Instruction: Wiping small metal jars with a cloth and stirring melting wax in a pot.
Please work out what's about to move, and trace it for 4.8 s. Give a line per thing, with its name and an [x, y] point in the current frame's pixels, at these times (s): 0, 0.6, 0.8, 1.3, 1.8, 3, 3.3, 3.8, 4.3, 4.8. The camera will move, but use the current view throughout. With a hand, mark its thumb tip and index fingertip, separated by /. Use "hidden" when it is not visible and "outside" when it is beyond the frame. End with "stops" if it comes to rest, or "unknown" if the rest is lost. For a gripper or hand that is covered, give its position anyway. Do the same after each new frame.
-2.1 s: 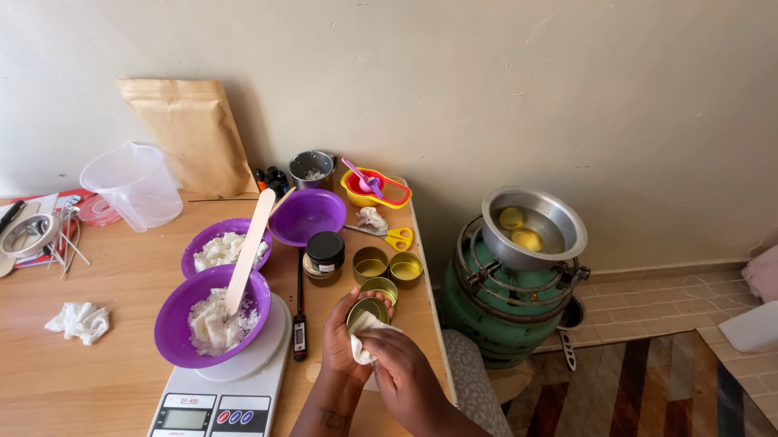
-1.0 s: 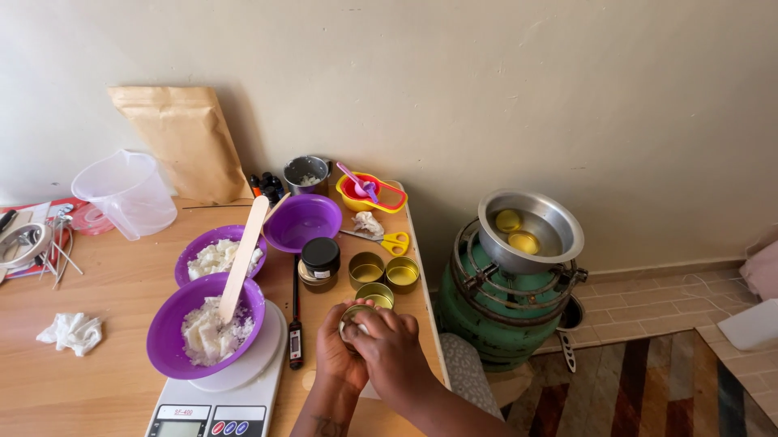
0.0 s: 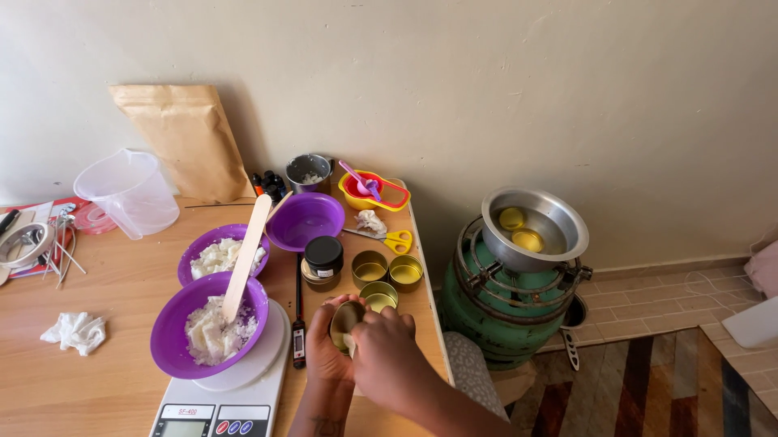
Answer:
round gold metal lid: [348, 324] [348, 330] [351, 330] [338, 327] [350, 329] [374, 326] [388, 317] [380, 337] [400, 332] [416, 318]
white wiping cloth: [351, 346] [366, 315] [356, 321] [363, 309] [352, 352] [371, 351] [376, 334] [365, 310] [373, 313] [409, 284]
left hand: [336, 301]/[344, 301] [339, 302]/[353, 294] [339, 305]/[343, 306] [335, 304]/[346, 300] [342, 304]/[348, 305] [335, 298]/[372, 278] [375, 303]/[386, 283] [351, 300]/[355, 330] [355, 295]/[359, 304] [393, 312]/[399, 304]
right hand: [365, 350]/[358, 348] [367, 324]/[367, 309] [367, 345]/[347, 331] [356, 351]/[341, 315] [358, 363]/[362, 366] [380, 326]/[378, 307] [398, 312]/[394, 295] [391, 329]/[381, 327] [410, 324]/[399, 318] [426, 311]/[417, 297]

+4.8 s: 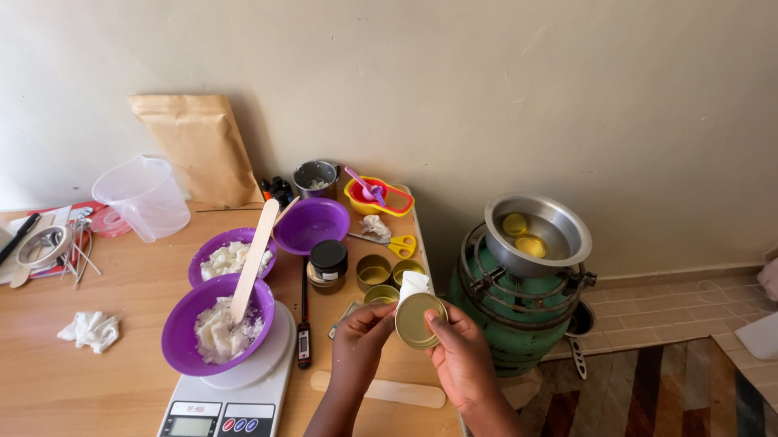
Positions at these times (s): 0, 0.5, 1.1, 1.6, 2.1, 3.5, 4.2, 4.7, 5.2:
round gold metal lid: [421, 320] [410, 330] [410, 338] [431, 336] [419, 334] hidden [371, 328] [394, 333] [382, 321]
white wiping cloth: [413, 286] [401, 295] [394, 300] [369, 306] [410, 324] [399, 304] [374, 320] [396, 323] [381, 306]
left hand: [397, 314]/[403, 306] [382, 306]/[394, 309] [375, 309]/[380, 311] [337, 307]/[345, 290] [388, 316]/[392, 314] [388, 329]/[384, 342] [345, 320]/[357, 313] [389, 322]/[372, 338] [362, 311]/[362, 328]
right hand: [430, 313]/[422, 300] [421, 318]/[409, 303] [417, 325]/[404, 307] [437, 323]/[422, 310] [419, 320]/[414, 303] [414, 331]/[397, 322] [393, 338]/[389, 330] [412, 320]/[400, 320] [400, 319]/[391, 318]

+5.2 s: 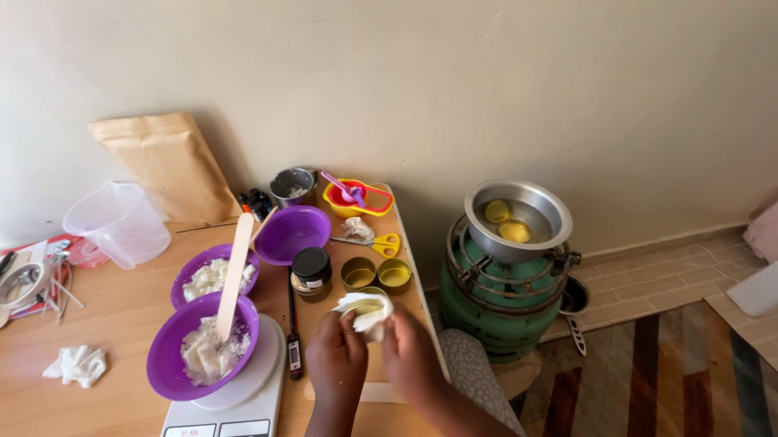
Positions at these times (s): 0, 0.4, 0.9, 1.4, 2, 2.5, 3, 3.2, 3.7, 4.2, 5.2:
round gold metal lid: [368, 324] [382, 338] [373, 320] [361, 322] [365, 329] [371, 330] [364, 324] [374, 334] [375, 321] [355, 315] [344, 310]
white wiping cloth: [366, 310] [376, 323] [381, 315] [361, 318] [366, 314] [368, 318] [368, 309] [372, 318] [381, 309] [368, 312] [360, 347]
left hand: [347, 317]/[349, 333] [371, 325]/[362, 336] [375, 319]/[357, 307] [341, 322]/[346, 332] [348, 319]/[345, 343] [359, 320]/[345, 335] [359, 308]/[342, 324] [362, 317]/[348, 332] [376, 313]/[357, 338] [345, 317]/[364, 330] [369, 324]/[362, 342]
right hand: [386, 321]/[377, 320] [403, 322]/[402, 330] [404, 320]/[400, 325] [380, 327]/[366, 322] [385, 318]/[371, 321] [382, 319]/[400, 329] [383, 317]/[382, 322] [388, 320]/[402, 332] [394, 315]/[394, 327] [374, 330]/[367, 329] [385, 356]/[365, 325]

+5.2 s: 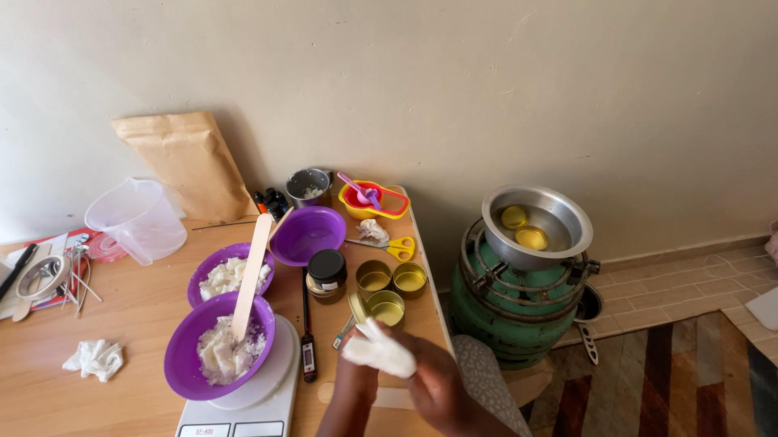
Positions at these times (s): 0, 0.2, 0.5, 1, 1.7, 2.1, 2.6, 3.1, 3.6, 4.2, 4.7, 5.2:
round gold metal lid: [359, 312] [362, 315] [367, 317] [375, 321] [389, 328] [403, 309] [374, 336] [365, 337] [372, 335] [373, 338] [365, 343] [373, 331]
white wiping cloth: [379, 352] [388, 311] [358, 310] [369, 310] [406, 303] [425, 310] [397, 320] [396, 329] [368, 353] [376, 336] [375, 326] [369, 345]
left hand: [384, 327]/[376, 344] [392, 335]/[377, 347] [399, 393]/[390, 411] [396, 362]/[386, 388] [404, 342]/[387, 361] [362, 303]/[382, 317] [334, 318]/[376, 308] [323, 317]/[363, 309] [344, 313]/[375, 314] [362, 308]/[374, 313] stops
right hand: [404, 361]/[384, 330] [407, 332]/[402, 293] [372, 338]/[362, 293] [375, 337]/[370, 298] [403, 315]/[388, 305] [417, 298]/[411, 296] [382, 325]/[384, 333] [405, 331]/[403, 319] [371, 369]/[352, 350] [372, 349]/[364, 322] [379, 334]/[365, 309] [359, 363]/[352, 333]

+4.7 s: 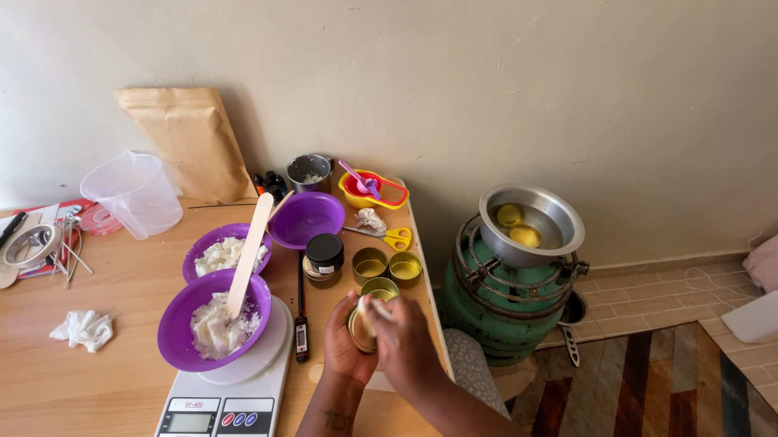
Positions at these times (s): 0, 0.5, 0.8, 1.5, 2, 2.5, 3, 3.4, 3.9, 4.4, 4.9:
round gold metal lid: [361, 329] [369, 317] [359, 325] [362, 317] [362, 322] [365, 328] [335, 326] [356, 317] [375, 328] [354, 320] [344, 319]
white wiping cloth: [372, 312] [366, 329] [376, 329] [367, 331] [373, 319] [383, 317] [362, 348] [378, 315] [398, 310] [350, 334] [357, 340]
left hand: [356, 291]/[369, 299] [356, 294]/[370, 301] [345, 293]/[357, 301] [308, 304]/[368, 303] [324, 303]/[368, 302] [353, 310]/[369, 303] [305, 304]/[318, 311] [335, 293]/[341, 300] [339, 302]/[380, 301] [314, 298]/[358, 297] [307, 299]/[349, 296]
right hand: [375, 320]/[364, 294] [355, 346]/[349, 317] [378, 349]/[366, 315] [373, 347]/[349, 325] [373, 329]/[352, 317] [392, 318]/[372, 301] [363, 349]/[351, 332] [388, 324]/[377, 293] [384, 312]/[378, 300] [366, 347]/[350, 351] [366, 359]/[350, 358]

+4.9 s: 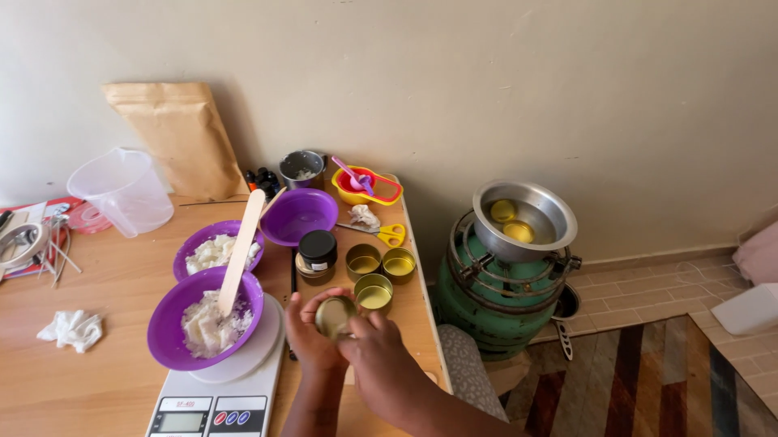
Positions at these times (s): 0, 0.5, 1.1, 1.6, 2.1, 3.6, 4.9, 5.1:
round gold metal lid: [336, 316] [336, 313] [317, 314] [315, 313] [318, 304] [349, 293] [378, 303] [389, 295]
white wiping cloth: [349, 336] [344, 336] [359, 341] [354, 374] stops
small gold metal jar: [373, 295] [373, 295] [373, 295] [375, 294] [379, 304] [393, 300] [390, 308] [398, 300]
left hand: [298, 296]/[341, 293] [306, 284]/[343, 290] [281, 290]/[311, 289] [268, 301]/[303, 285] [284, 300]/[311, 273] [331, 281]/[341, 277] [366, 298]/[379, 281] [392, 328]/[379, 279]
right hand: [358, 356]/[342, 355] [363, 355]/[329, 339] [370, 345]/[349, 323] [359, 315]/[393, 270] [372, 326]/[394, 283] [377, 324]/[400, 277] [369, 333]/[396, 289] [377, 324]/[414, 287]

